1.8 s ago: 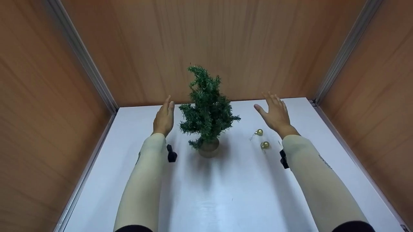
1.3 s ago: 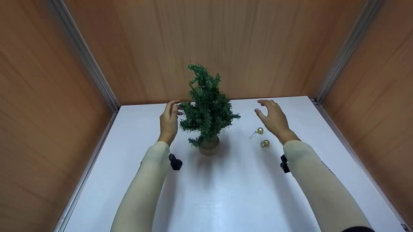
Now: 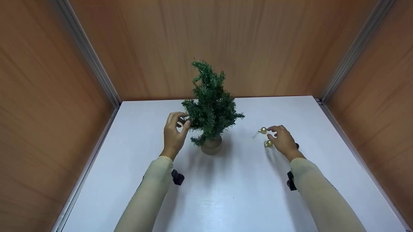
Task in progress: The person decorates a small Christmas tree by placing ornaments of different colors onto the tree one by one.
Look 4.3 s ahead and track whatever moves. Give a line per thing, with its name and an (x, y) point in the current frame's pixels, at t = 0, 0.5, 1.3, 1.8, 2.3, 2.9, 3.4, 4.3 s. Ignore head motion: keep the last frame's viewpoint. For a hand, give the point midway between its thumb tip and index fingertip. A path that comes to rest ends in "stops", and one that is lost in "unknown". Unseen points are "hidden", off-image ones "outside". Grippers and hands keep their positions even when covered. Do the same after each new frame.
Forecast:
gold ball ornament: (268, 144) (268, 144) (268, 142) (269, 142) (271, 144) (271, 143) (271, 140) (274, 135)
right hand: (265, 132) (264, 138) (263, 141) (265, 142) (267, 142) (268, 142) (268, 138) (269, 133)

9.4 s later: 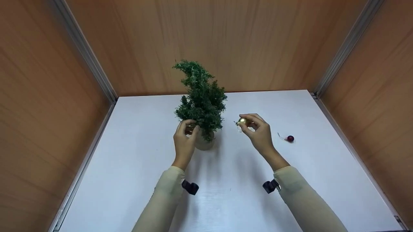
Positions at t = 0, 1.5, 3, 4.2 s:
gold ball ornament: (243, 122) (235, 123) (232, 124) (230, 124)
left hand: (194, 124) (191, 124) (203, 127) (222, 131)
right hand: (237, 120) (230, 121) (226, 121) (224, 123)

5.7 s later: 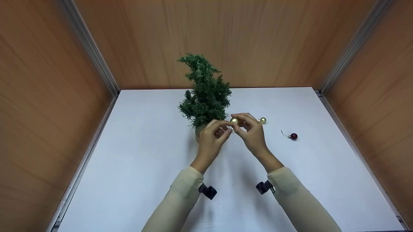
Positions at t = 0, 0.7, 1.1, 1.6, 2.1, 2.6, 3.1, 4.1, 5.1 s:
gold ball ornament: (234, 121) (233, 123) (232, 123) (232, 126) (231, 127) (229, 129) (225, 131) (223, 139) (222, 138)
left hand: (230, 127) (228, 126) (224, 125) (224, 124) (223, 123) (223, 122) (221, 121) (221, 123) (221, 125)
right hand: (228, 120) (227, 121) (227, 122) (226, 124) (227, 126) (225, 128) (223, 129) (223, 124) (220, 128)

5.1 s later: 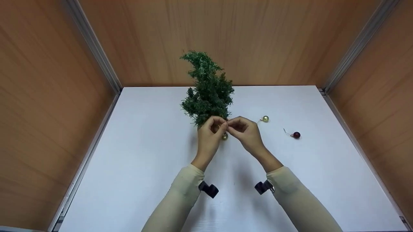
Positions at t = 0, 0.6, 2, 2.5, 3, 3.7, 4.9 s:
gold ball ornament: (225, 136) (226, 138) (225, 129) (225, 126) (225, 125) (223, 127) (222, 128)
left hand: (224, 123) (222, 124) (220, 117) (220, 115) (220, 114) (219, 115) (212, 122)
right hand: (223, 126) (222, 126) (223, 118) (225, 114) (226, 111) (225, 114) (225, 115)

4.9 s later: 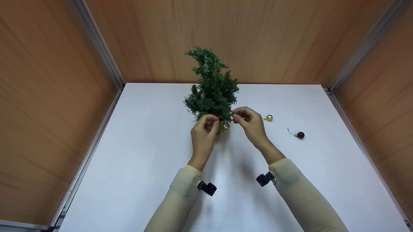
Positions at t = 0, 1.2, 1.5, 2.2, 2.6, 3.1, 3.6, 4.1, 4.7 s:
left hand: (215, 120) (213, 129) (214, 130) (212, 131) stops
right hand: (229, 114) (249, 115) (258, 116) (281, 122) (296, 130) (297, 132) stops

